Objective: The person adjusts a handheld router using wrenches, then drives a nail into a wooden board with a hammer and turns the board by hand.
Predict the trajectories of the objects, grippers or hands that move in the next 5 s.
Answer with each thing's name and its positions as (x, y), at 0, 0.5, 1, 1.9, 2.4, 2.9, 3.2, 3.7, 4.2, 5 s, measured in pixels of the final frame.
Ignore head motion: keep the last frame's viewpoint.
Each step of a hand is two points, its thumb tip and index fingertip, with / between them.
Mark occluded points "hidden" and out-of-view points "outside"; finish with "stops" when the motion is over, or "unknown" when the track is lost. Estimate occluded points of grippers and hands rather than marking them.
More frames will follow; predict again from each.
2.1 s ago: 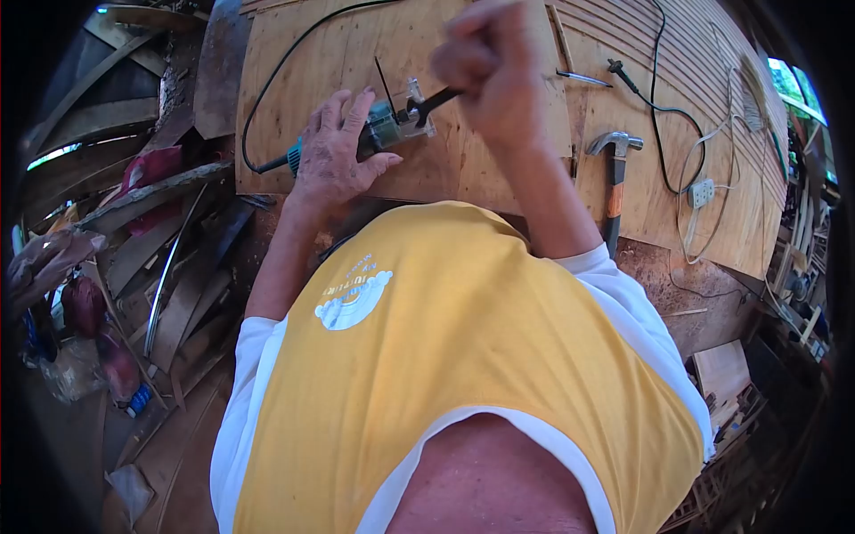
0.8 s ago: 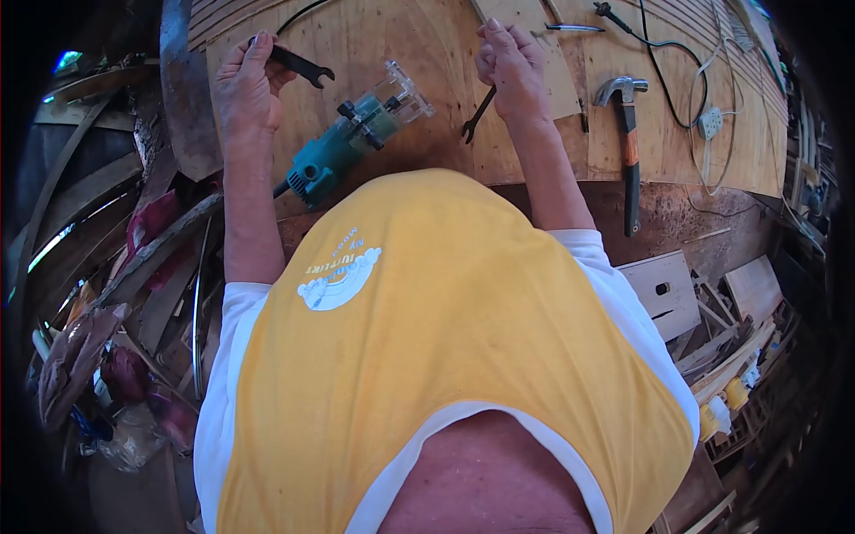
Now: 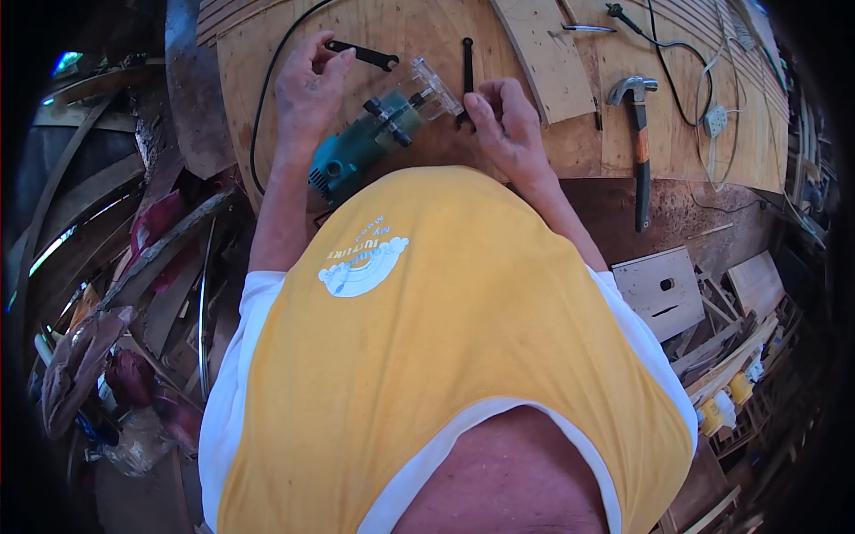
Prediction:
teal handheld router with clear base: (377, 131) (372, 130) (371, 102) (387, 94) (396, 92) (408, 76) (405, 77) (401, 79) (402, 76) (394, 78)
long black combination wrench: (468, 80) (468, 52) (468, 52) (468, 52) (468, 52) (468, 52) (468, 52) (468, 52) (468, 52) (466, 67)
left hand: (348, 55)/(335, 37) (357, 106)/(345, 88) (390, 134)/(366, 96) (409, 116)/(388, 80) (366, 98)/(380, 74) (384, 55)/(381, 56) (393, 75)/(383, 67) (421, 34)/(422, 26) (398, 27)/(413, 30) (380, 24)/(404, 40)
right hand: (469, 100)/(483, 97) (434, 100)/(447, 105) (411, 66)/(439, 67) (424, 57)/(451, 48) (437, 72)/(462, 52) (429, 84)/(463, 56) (447, 86)/(457, 86) (454, 41)/(465, 44) (435, 62)/(455, 50) outside/(479, 3)

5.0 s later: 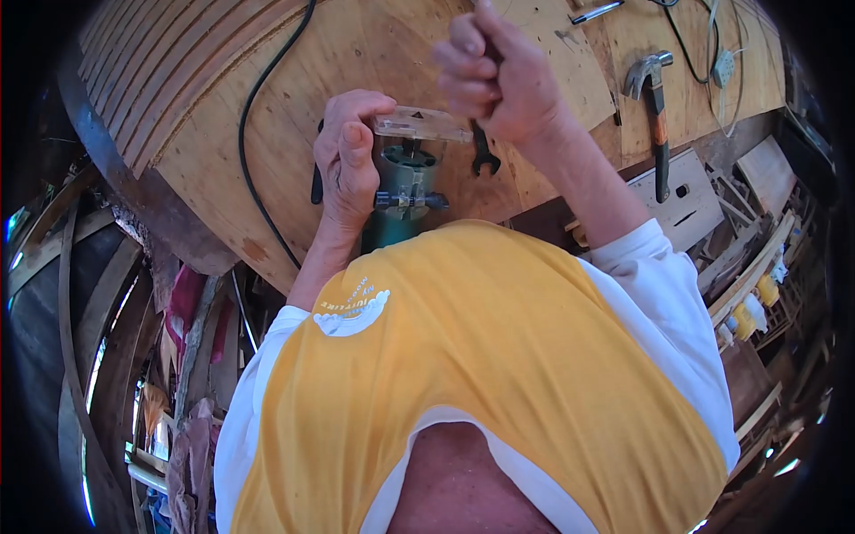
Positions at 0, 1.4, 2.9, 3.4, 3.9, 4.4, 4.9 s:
teal handheld router with clear base: (405, 187) (404, 178) (405, 175) (406, 173) stops
long black combination wrench: (480, 133) (474, 116) stops
left hand: (358, 126)/(389, 112) (401, 126)/(369, 85) (371, 162)/(368, 144) (388, 186)/(379, 174) (395, 179)/(379, 167) (400, 176)/(380, 179) (402, 186)/(383, 167)
right hand: outside/(483, 47) (516, 38)/(490, 61) (463, 168)/(471, 146) (431, 203)/(455, 182) (447, 187)/(444, 192) (448, 184)/(441, 208) (440, 210)/(448, 204)

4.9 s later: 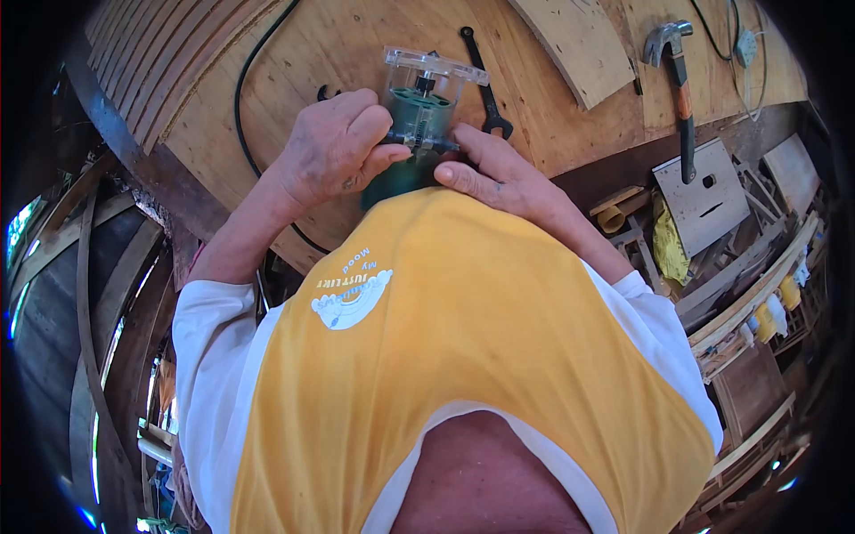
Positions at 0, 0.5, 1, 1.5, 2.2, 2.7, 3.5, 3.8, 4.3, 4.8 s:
teal handheld router with clear base: (414, 131) (419, 131) (409, 139) (409, 136) (409, 136) (409, 136) (409, 136) (408, 144) (412, 113) (415, 112)
long black combination wrench: (482, 80) (482, 80) (482, 80) (482, 80) (482, 80) (482, 84) (510, 111) (552, 170) (432, 228) (389, 252)
left hand: (401, 145)/(381, 126) (411, 136)/(385, 143) (398, 151)/(375, 129) (359, 139)/(350, 139) (327, 143)/(313, 135) (318, 143)/(299, 132) (326, 150)/(317, 139) (376, 194)/(363, 179) (383, 169)/(378, 161) (391, 180)/(374, 163)
right hand: (441, 168)/(454, 167) (436, 160)/(441, 158) (469, 149)/(485, 114) (478, 166)/(496, 141) (502, 121)/(523, 105) (493, 109)/(509, 90) (530, 137)/(537, 120) (518, 179)/(518, 176) (408, 199)/(399, 202) (382, 237)/(380, 222)

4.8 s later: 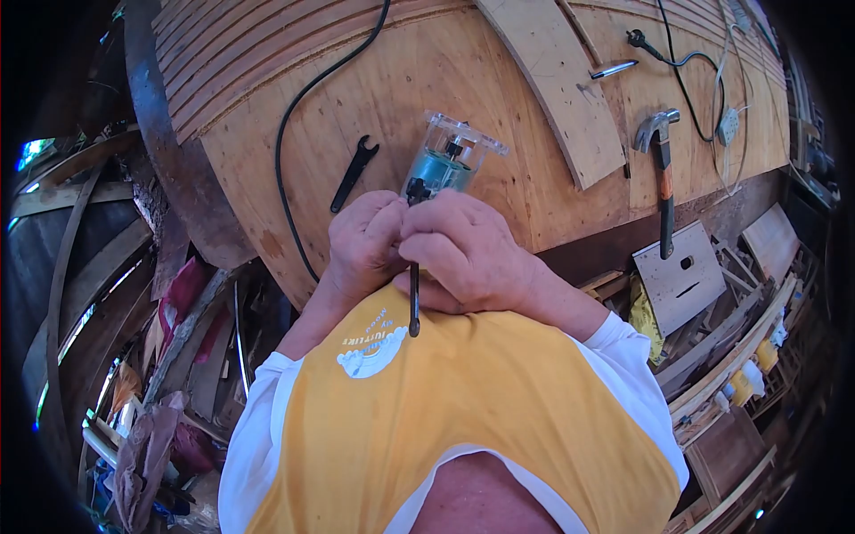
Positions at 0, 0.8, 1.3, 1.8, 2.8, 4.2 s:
long black combination wrench: (414, 283) (428, 278) (429, 278) (438, 279) (552, 149) (517, 167)
left hand: (416, 227)/(407, 208) (440, 205)/(409, 149) (432, 195)/(414, 145) (430, 190)/(411, 151) (457, 91)/(465, 96) (426, 141)/(408, 171)
right hand: (408, 271)/(416, 253) (403, 248)/(429, 234) (413, 259)/(430, 232) (418, 259)/(436, 232) (532, 138)/(525, 124) (512, 158)/(522, 156)

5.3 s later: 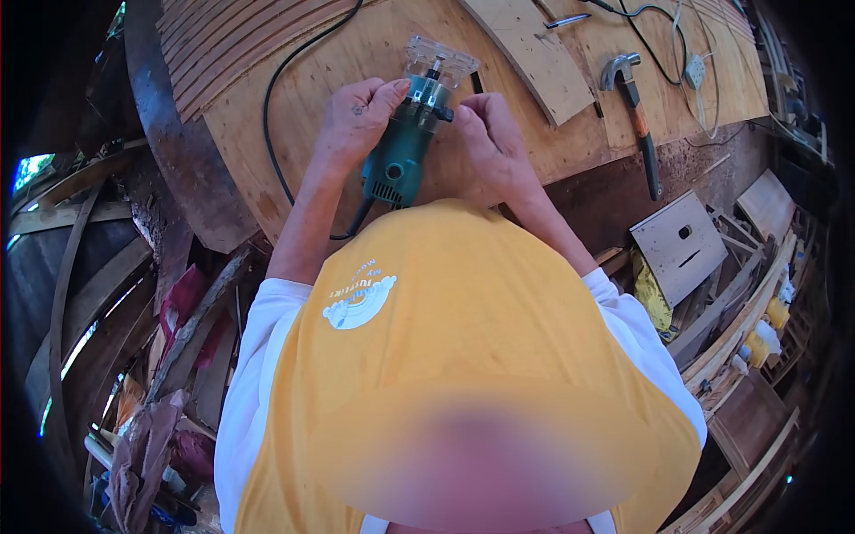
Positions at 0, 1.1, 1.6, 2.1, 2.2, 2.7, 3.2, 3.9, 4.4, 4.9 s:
right hand: (450, 127)/(460, 121) (450, 118)/(448, 139) (455, 110)/(459, 124) (460, 107)/(463, 116) (447, 123)/(461, 117) (439, 128)/(455, 109) (447, 98)/(444, 126) (453, 104)/(455, 112) (435, 124)/(453, 110) (457, 97)/(446, 127)

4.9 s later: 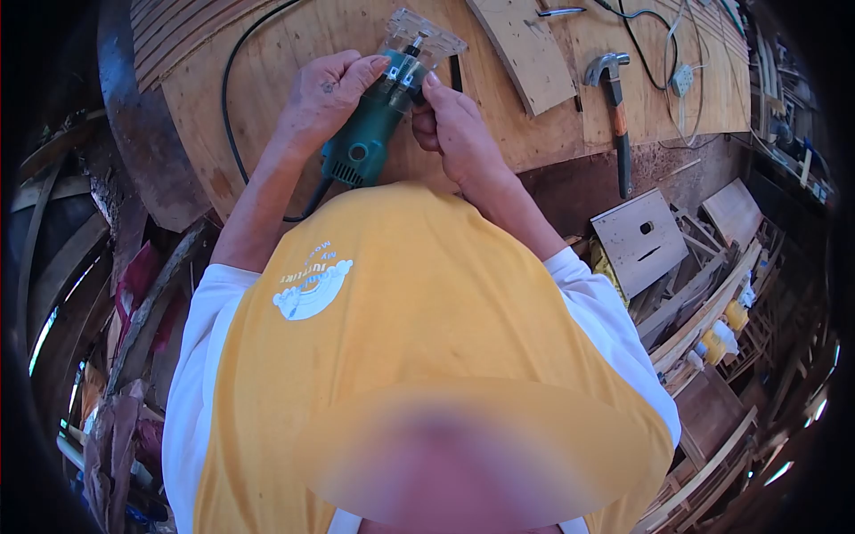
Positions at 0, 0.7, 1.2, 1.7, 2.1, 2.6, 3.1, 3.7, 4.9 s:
teal handheld router with clear base: (381, 104) (378, 101) (381, 103) (385, 103) (385, 103) (385, 103) (385, 103) (397, 93) (392, 96)
short black open-end wrench: hidden hidden hidden (311, 89) (316, 93) hidden hidden (406, 136) (468, 84)
left hand: (382, 61)/(370, 83) (382, 64)/(364, 86) (381, 58)/(365, 87) (308, 105)/(295, 100) (307, 109)/(297, 102) (348, 145)/(350, 136) (401, 149)/(407, 143) (398, 79)/(388, 47) (395, 80)/(385, 47)
right hand: (434, 77)/(417, 107) (430, 79)/(420, 103) (415, 108)/(430, 86) (440, 96)/(448, 92) (414, 137)/(426, 122) (401, 165)/(410, 138) (401, 143)/(407, 122) (400, 123)/(416, 106) (447, 75)/(458, 75)

